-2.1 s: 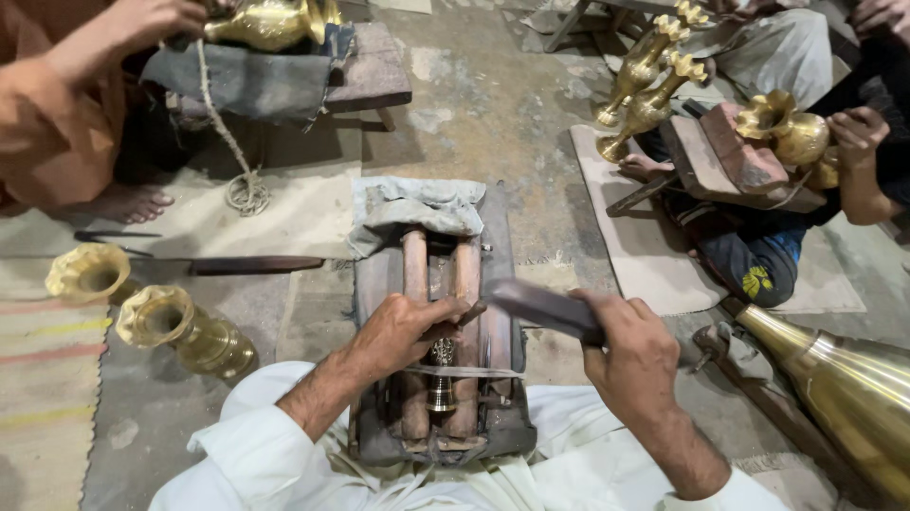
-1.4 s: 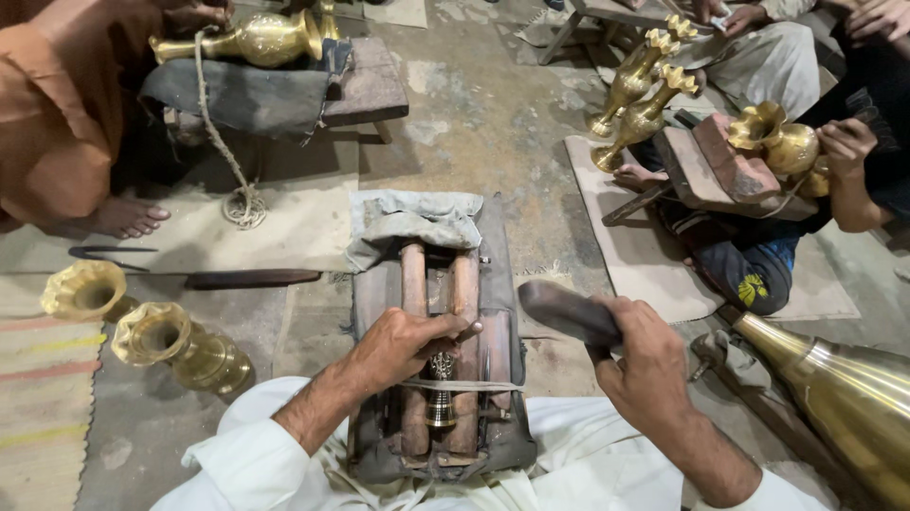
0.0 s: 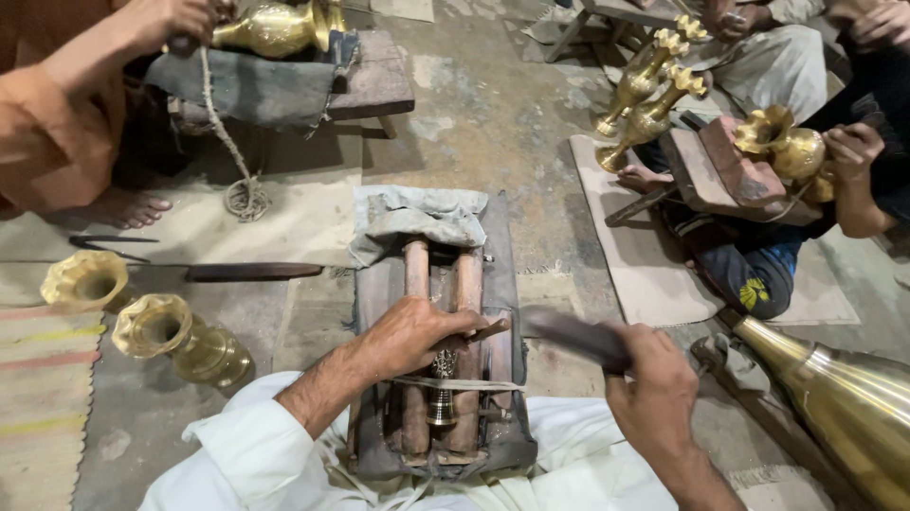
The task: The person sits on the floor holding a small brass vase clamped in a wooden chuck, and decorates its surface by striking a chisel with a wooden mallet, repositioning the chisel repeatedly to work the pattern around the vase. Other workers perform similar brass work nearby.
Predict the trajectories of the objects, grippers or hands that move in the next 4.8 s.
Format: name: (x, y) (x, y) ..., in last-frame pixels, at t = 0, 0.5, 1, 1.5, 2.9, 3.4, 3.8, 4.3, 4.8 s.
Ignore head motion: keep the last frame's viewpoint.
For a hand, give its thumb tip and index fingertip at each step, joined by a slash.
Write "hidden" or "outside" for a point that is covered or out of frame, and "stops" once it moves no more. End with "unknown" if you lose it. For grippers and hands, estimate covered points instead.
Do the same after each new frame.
long dark wooden mallet stick: (590, 341) (543, 354) (440, 317) (506, 318) (478, 372) (471, 394) (469, 407) (504, 361) (515, 356)
thin metal chisel: (481, 335) (405, 315) (399, 380) (397, 354) (418, 298) (406, 292) (407, 301) (388, 312) (389, 311)
small dark engraved brass vase: (444, 378) (444, 378) (448, 378) (349, 368) stops
left hand: (456, 345)/(485, 322) (417, 333)/(413, 303) (414, 404)/(409, 380) (410, 388)/(405, 356) (401, 330)/(417, 284) (393, 327)/(410, 279) (387, 333)/(409, 290) (360, 329)/(393, 294) (358, 327)/(392, 293)
right hand: (610, 363)/(613, 320) (529, 389)/(537, 362) (426, 342)/(446, 310) (478, 348)/(483, 324) (458, 409)/(464, 384) (446, 419)/(452, 396) (442, 421)/(450, 399) (472, 401)/(500, 363) (493, 387)/(519, 349)

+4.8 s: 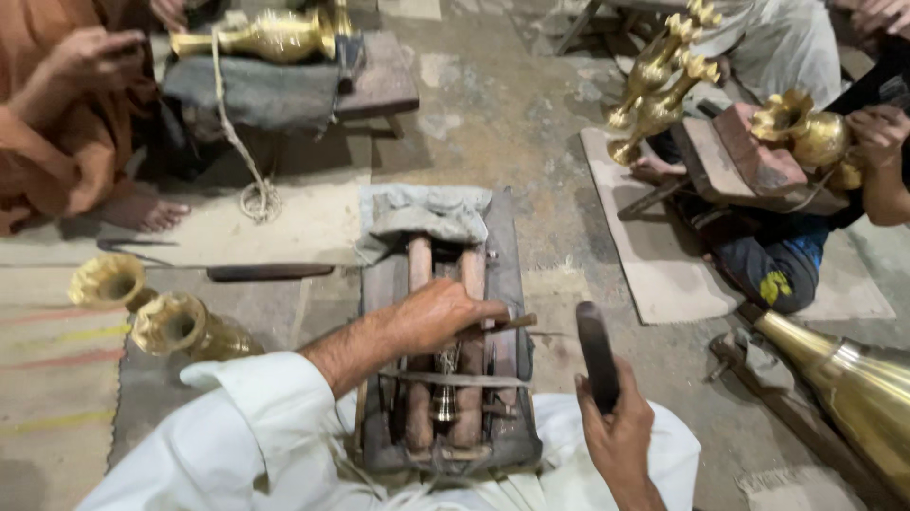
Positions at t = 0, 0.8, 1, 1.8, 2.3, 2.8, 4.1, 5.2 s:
long dark wooden mallet stick: (599, 362) (650, 373) (659, 379) (648, 394) (624, 394) (628, 407) (461, 315) (546, 298)
thin metal chisel: (500, 326) (550, 342) (557, 346) (547, 354) (540, 351) (531, 355) (414, 352) (435, 352)
small dark engraved brass vase: (446, 372) (446, 372) (446, 372) (446, 372) (446, 372) (446, 372) (455, 383) (482, 367)
left hand: (475, 338)/(504, 312) (524, 348)/(547, 332) (535, 350)/(556, 337) (522, 361)/(544, 345) (514, 363)/(538, 341) (503, 360)/(525, 346) (433, 374)/(421, 348) (462, 339)/(444, 328)
right hand: (582, 387)/(602, 357) (621, 389)/(640, 372) (629, 390)/(648, 375) (626, 418)/(642, 381) (597, 414)/(619, 390) (605, 416)/(624, 395) (455, 348)/(472, 328) (548, 310)/(529, 284)

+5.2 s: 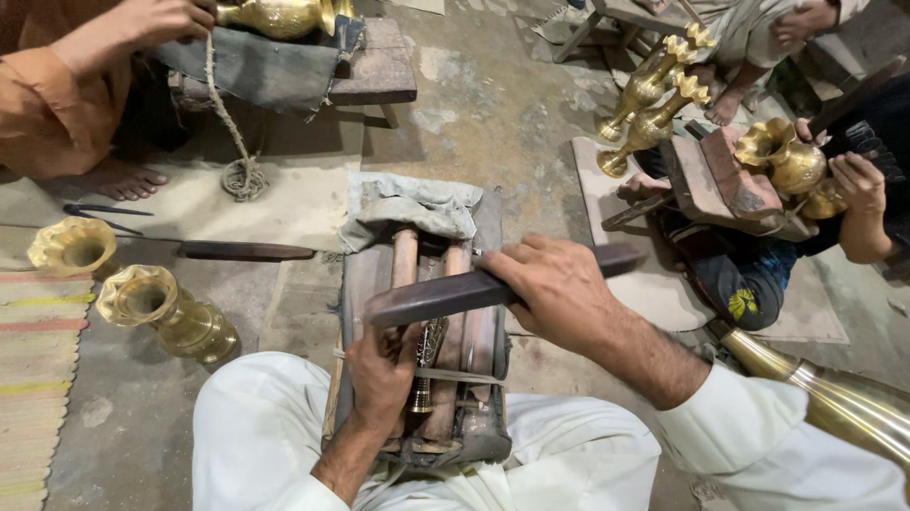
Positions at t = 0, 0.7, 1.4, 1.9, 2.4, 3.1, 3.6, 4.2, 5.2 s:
long dark wooden mallet stick: (505, 284) (553, 244) (537, 248) (571, 250) (575, 265) (566, 287) (579, 291) (471, 288) (541, 359)
thin metal chisel: (391, 335) (423, 314) (434, 311) (435, 316) (422, 334) (420, 333) (397, 326) (369, 316) (439, 286)
left hand: (419, 324)/(402, 311) (442, 317)/(424, 310) (448, 317)/(433, 304) (439, 327)/(435, 302) (449, 336)/(435, 313) (440, 325)/(408, 300) (442, 341)/(433, 322) (393, 329)/(377, 307) (447, 308)/(458, 273)
right hand: (506, 297)/(488, 267) (538, 246)/(523, 230) (540, 248)/(533, 240) (546, 250)/(535, 237) (548, 262)/(544, 253) (571, 293)/(551, 265) (554, 298)/(551, 279) (461, 321)/(475, 296) (528, 352)/(518, 336)

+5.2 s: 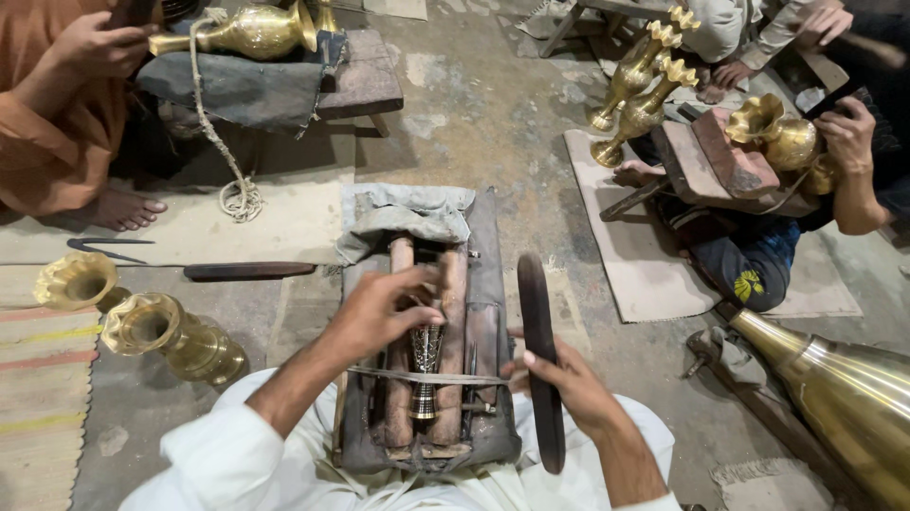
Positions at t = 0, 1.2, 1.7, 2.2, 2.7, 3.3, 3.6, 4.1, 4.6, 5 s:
long dark wooden mallet stick: (540, 361) (566, 326) (590, 322) (583, 334) (571, 357) (586, 299) (569, 299) (581, 301) (576, 293) (594, 305)
thin metal chisel: (427, 295) (468, 310) (471, 315) (471, 313) (455, 294) (459, 317) (462, 315) (462, 315) (466, 312) (467, 308)
left hand: (437, 317)/(445, 280) (446, 325)/(466, 301) (436, 326)/(466, 306) (452, 326)/(474, 307) (449, 321)/(454, 289) (449, 336)/(458, 306) (456, 332)/(458, 306) (455, 331)/(462, 304) (452, 330)/(463, 302) (455, 326)/(467, 297)
right hand: (526, 355)/(516, 338) (568, 337)/(574, 304) (576, 340)/(586, 305) (588, 350)/(593, 312) (545, 361)/(549, 344) (554, 328)/(564, 302) (584, 316)/(576, 282) (592, 311)/(580, 277) (596, 311)/(585, 277) (601, 318)/(595, 285)

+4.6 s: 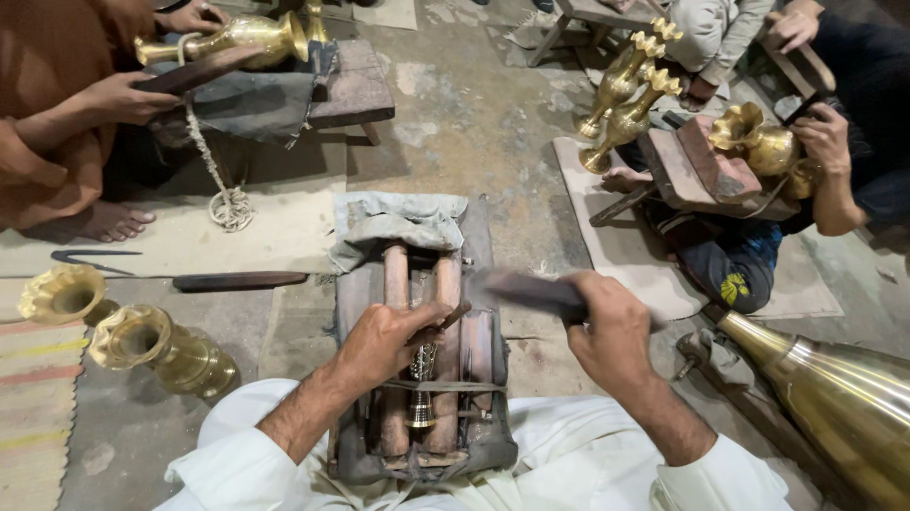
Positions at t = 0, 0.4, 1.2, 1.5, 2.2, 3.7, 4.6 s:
long dark wooden mallet stick: (559, 298) (577, 311) (528, 315) (513, 302) (560, 272) (569, 279) (459, 296)
thin metal chisel: (449, 319) (450, 315) (431, 315) (425, 317) (427, 320) (427, 318) (424, 304)
small dark engraved brass vase: (422, 373) (422, 373) (422, 373) (422, 373) (422, 373) (422, 373) (446, 376)
left hand: (436, 338)/(446, 310) (439, 334)/(450, 304) (432, 336)/(427, 309) (425, 335)/(424, 313) (432, 340)/(425, 312) (433, 334)/(432, 316) (432, 336)/(429, 309)
right hand: (579, 316)/(567, 282) (584, 323)/(577, 290) (524, 342)/(533, 322) (521, 318)/(517, 294) (553, 279)/(535, 254) (564, 287)/(549, 270) (465, 337)/(474, 318)

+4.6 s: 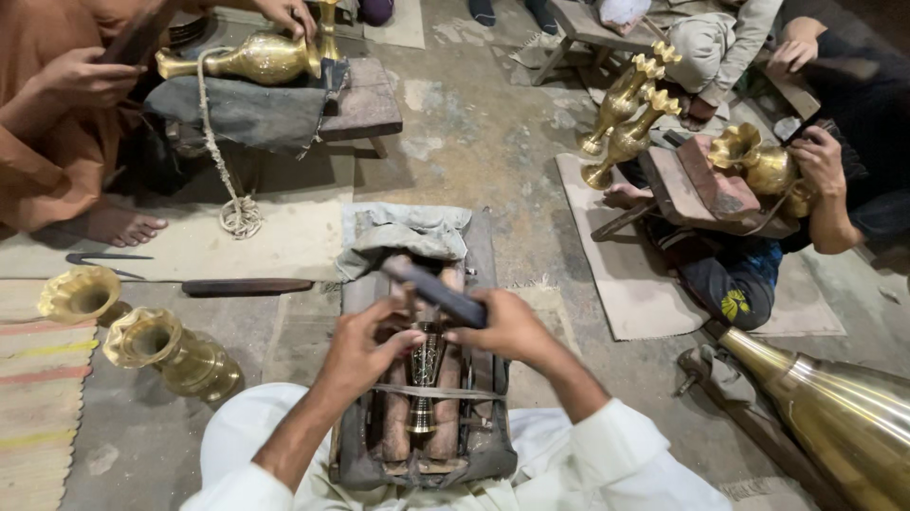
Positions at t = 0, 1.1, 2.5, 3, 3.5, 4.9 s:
long dark wooden mallet stick: (446, 298) (532, 351) (547, 315) (563, 294) (557, 317) (532, 321)
thin metal chisel: (409, 305) (433, 297) (437, 317) (440, 318) (440, 318) (459, 315)
left hand: (416, 337)/(415, 310) (432, 321)/(434, 288) (426, 335)/(434, 309) (425, 334)/(440, 308) (426, 335)/(440, 310) (440, 335)/(453, 306)
right hand: (450, 340)/(462, 321) (514, 368)/(511, 345) (558, 326)/(548, 297) (546, 307)/(562, 289) (569, 327)/(555, 302) (525, 353)/(537, 334)

